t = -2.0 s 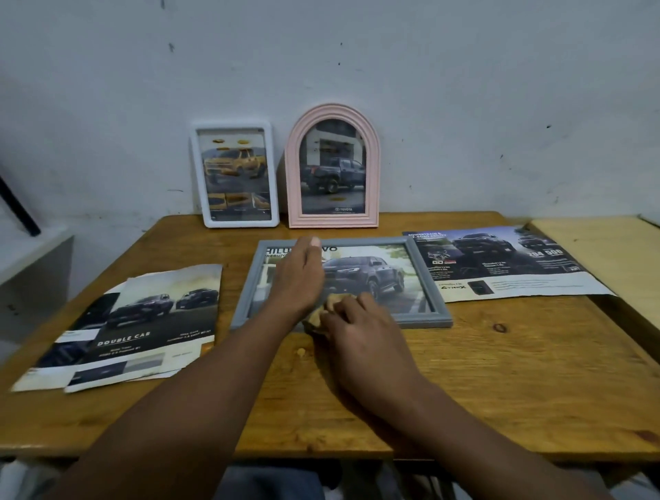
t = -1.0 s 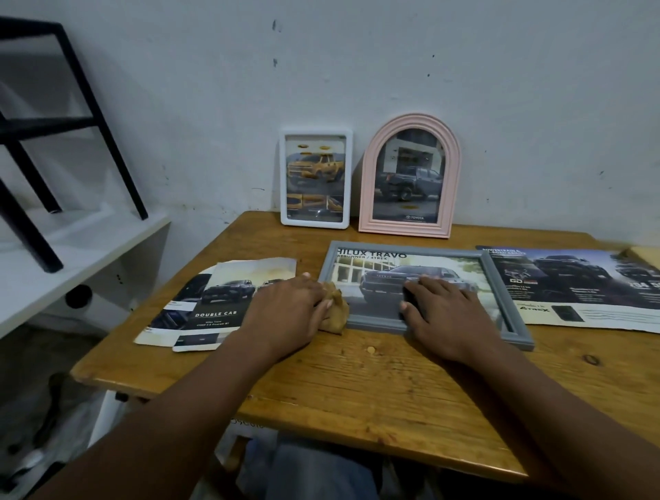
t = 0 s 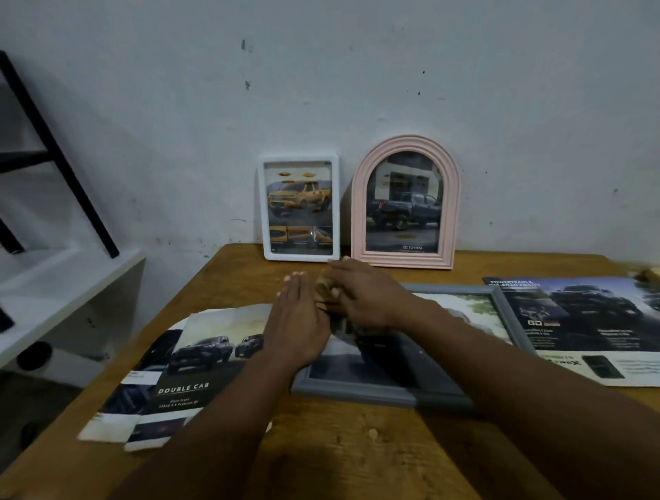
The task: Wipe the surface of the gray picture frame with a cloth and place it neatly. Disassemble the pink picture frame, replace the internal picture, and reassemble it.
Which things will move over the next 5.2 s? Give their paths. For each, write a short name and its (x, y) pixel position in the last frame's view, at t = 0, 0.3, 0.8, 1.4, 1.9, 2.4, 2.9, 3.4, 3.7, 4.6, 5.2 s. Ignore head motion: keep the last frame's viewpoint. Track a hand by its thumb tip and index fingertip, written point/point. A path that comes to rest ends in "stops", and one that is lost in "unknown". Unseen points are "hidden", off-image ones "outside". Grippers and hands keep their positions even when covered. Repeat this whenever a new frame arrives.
gray rectangular picture frame: (428, 340) (411, 341) (412, 339) (415, 338) (415, 340) (423, 310) (534, 220) (584, 183) (560, 200) stops
brown cloth: (328, 294) (355, 289) (472, 300) (504, 481) (510, 464) stops
left hand: (318, 306)/(303, 270) (334, 311)/(338, 277) (344, 315)/(354, 298) (337, 310)/(321, 293) (342, 316)/(329, 307) (346, 284)/(324, 263) (472, 258)/(434, 210) (538, 208)/(505, 170) (526, 211)/(498, 179) (454, 195)/(426, 159) (380, 227)/(347, 196)
right hand: (337, 294)/(322, 275) (355, 293)/(351, 290) (491, 301)/(474, 293) (506, 468)/(478, 450) (473, 329)/(508, 306) (505, 288)/(532, 275) (658, 238)/outside outside (638, 211)/(651, 194) (526, 197)/(530, 179) (436, 223)/(446, 204)

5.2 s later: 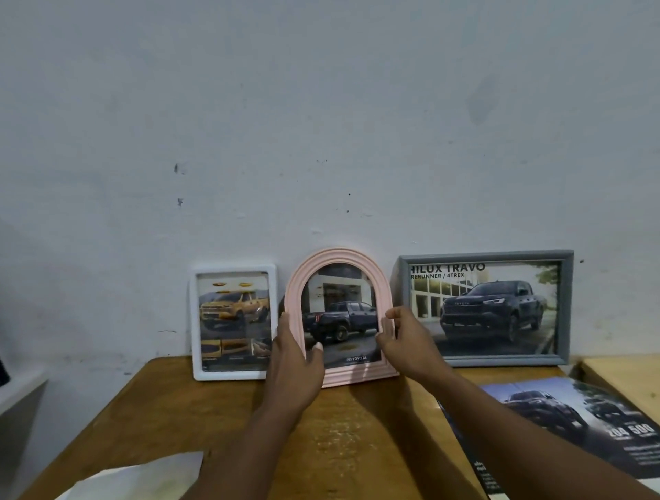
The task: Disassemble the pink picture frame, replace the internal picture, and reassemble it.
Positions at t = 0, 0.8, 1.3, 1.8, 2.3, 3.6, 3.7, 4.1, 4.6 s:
pink arched picture frame: (340, 318) (379, 399) (307, 466) (357, 499) outside (336, 495) (336, 495) outside (329, 496)
brown arched backing board: hidden hidden (332, 445) (357, 474) (363, 465) (459, 456) stops
arched dark truck picture with blank back: (340, 315) (375, 389) hidden hidden hidden outside outside (329, 497) (581, 483)
left hand: (319, 343)/(283, 309) (335, 393)/(326, 380) (279, 297)/(285, 307) (294, 439)/(285, 422) (320, 468)/(298, 426) (304, 475)/(296, 425) (297, 474)/(290, 426) (297, 463)/(287, 414) (506, 450)/(479, 408)
right hand: (377, 333)/(385, 313) (415, 334)/(409, 333) (322, 364)/(324, 340) (374, 465)/(398, 418) (367, 449)/(401, 404) (352, 480)/(370, 417) (346, 481)/(364, 417) (355, 438)/(351, 383) (565, 400)/(549, 376)

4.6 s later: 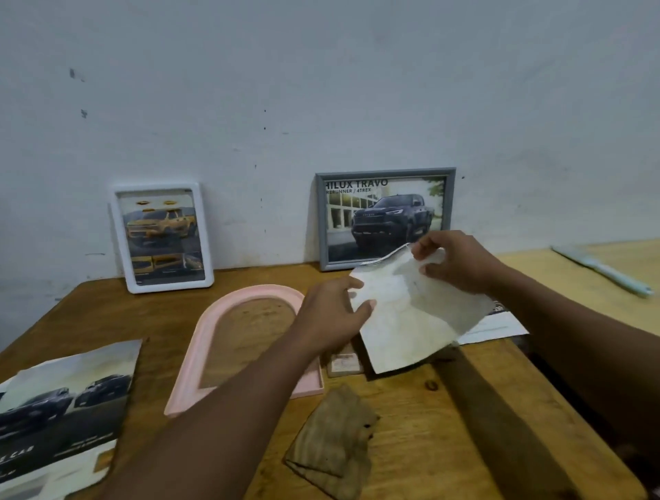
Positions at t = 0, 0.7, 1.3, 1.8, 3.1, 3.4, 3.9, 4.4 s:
arched dark truck picture with blank back: (415, 309) (496, 318) (492, 311) (419, 330) stops
arched car picture with dashboard print on back: outside outside outside outside (25, 450) (26, 443) outside (151, 354)
Double Cab car brochure: (57, 423) (57, 423) (57, 423) (57, 423) outside outside outside (3, 478)
left hand: (375, 301)/(364, 280) (446, 318)/(434, 309) (424, 323)/(416, 301) (346, 297)/(343, 270) outside (8, 428)/(3, 378) (35, 419)/(27, 376) (146, 344)/(148, 312)
right hand: (421, 268)/(414, 253) (448, 307)/(445, 289) (424, 306)/(418, 303) (366, 290)/(362, 273) (18, 393)/(32, 361) (64, 395)/(80, 345) (61, 384)/(54, 326) (238, 288)/(232, 254)

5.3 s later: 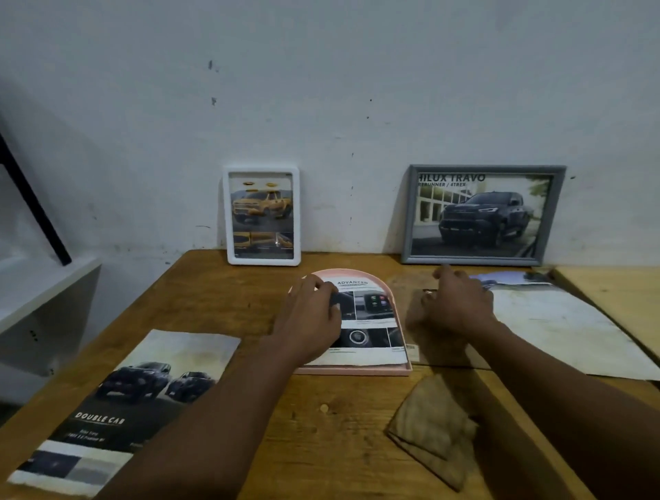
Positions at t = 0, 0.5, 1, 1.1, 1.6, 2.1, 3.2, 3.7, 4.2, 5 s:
pink arched picture frame: (351, 328) (351, 328) (351, 328) (351, 328) (351, 328) (351, 328) (351, 328) (351, 328) (342, 323) (337, 292)
brown arched backing board: (438, 322) (446, 317) (450, 261) (420, 266) (340, 317) (339, 324) (340, 329) (341, 326) (343, 322) hidden
arched car picture with dashboard print on back: (353, 322) (354, 317) (354, 317) (354, 317) hidden hidden hidden hidden hidden (335, 287)
left hand: (338, 304)/(337, 287) (410, 320)/(406, 305) (383, 274)/(379, 262) (357, 263)/(355, 255) (293, 311)/(296, 285) (310, 307)/(306, 286) (331, 294)/(330, 269) (329, 292)/(320, 260) (324, 307)/(312, 280) (320, 222)/(303, 207)
right hand: (416, 296)/(438, 273) (457, 302)/(482, 286) (479, 236)/(483, 224) (449, 245)/(454, 236) (370, 295)/(377, 286) (348, 299)/(359, 285) (343, 293)/(346, 271) (347, 297)/(356, 268) (368, 298)/(383, 285) (351, 241)/(356, 226)

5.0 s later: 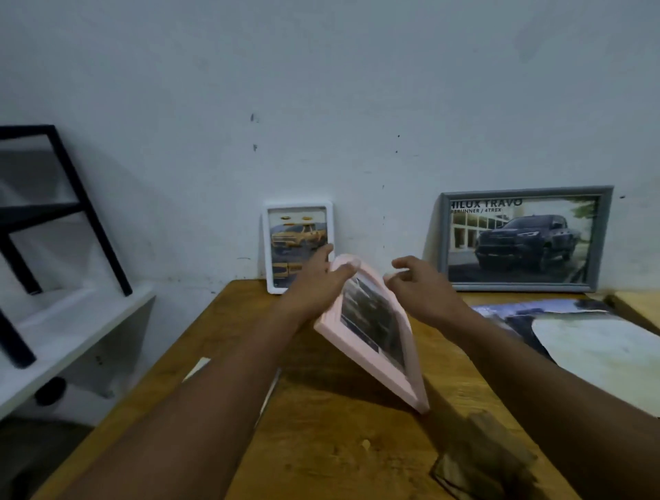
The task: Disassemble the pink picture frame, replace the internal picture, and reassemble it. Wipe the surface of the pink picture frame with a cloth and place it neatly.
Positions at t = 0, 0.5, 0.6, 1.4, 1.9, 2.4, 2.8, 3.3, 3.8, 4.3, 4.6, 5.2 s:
brown cloth: (485, 459) (485, 459) (485, 459) (450, 455) (412, 321) (370, 328) (392, 322) (372, 338) (409, 351) (371, 361) (400, 371) (465, 298)
pink arched picture frame: (373, 325) (390, 351) (394, 352) (407, 369) (400, 356) (396, 353) (400, 352) (401, 352) (402, 353) (407, 358) stops
arched car picture with dashboard print on back: (371, 320) (390, 345) (393, 346) (403, 353) stops
left hand: (354, 256)/(337, 241) (380, 352)/(359, 310) (382, 350)/(362, 309) (397, 392)/(375, 346) (361, 337)/(353, 302) (357, 326)/(347, 290) (360, 329)/(347, 298) (357, 324)/(344, 298) (362, 330)/(352, 306) (362, 326)/(352, 302) (361, 326)/(350, 303) (380, 333)/(365, 303)
right hand: (385, 273)/(390, 258) (418, 343)/(424, 323) (419, 345)/(425, 323) (453, 468)/(451, 409) (416, 312)/(401, 299) (380, 338)/(359, 314) (403, 327)/(389, 306) (375, 352)/(384, 320) (415, 344)/(401, 328) (375, 367)/(368, 339) (418, 377)/(393, 365) (467, 287)/(451, 290)

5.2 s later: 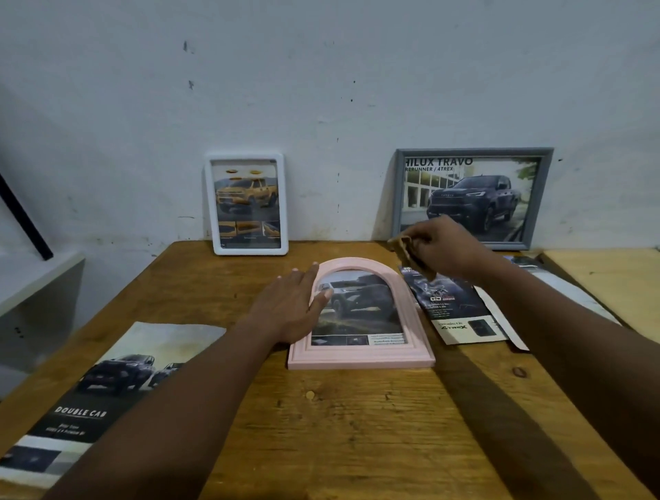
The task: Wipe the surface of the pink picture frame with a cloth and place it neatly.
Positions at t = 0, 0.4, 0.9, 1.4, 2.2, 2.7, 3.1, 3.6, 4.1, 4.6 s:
brown cloth: (415, 256) (379, 285) (397, 341) (312, 369) (324, 303) (311, 299) (341, 270) (436, 316) (451, 353) (451, 353)
pink arched picture frame: (357, 311) (358, 310) (354, 311) (355, 311) (353, 308) (354, 316) (356, 316) (357, 313) (356, 315) (329, 193)
arched car picture with dashboard print on back: (357, 307) (357, 307) (357, 307) (357, 307) (357, 307) (357, 307) (357, 307) (357, 307) (356, 312) (329, 190)
left hand: (330, 290)/(316, 261) (343, 311)/(338, 286) (342, 305)/(331, 279) (308, 284)/(307, 269) (323, 301)/(312, 278) (294, 267)/(282, 249) (316, 274)/(311, 259) (327, 277)/(319, 272) (331, 296)/(316, 283) (319, 224)/(292, 190)
right hand: (416, 243)/(401, 246) (391, 284)/(371, 270) (409, 340)/(402, 329) (327, 345)/(309, 329) (372, 321)/(381, 289) (317, 290)/(304, 275) (354, 269)/(353, 266) (451, 298)/(440, 302) (379, 299)/(393, 292) (361, 223)/(370, 191)

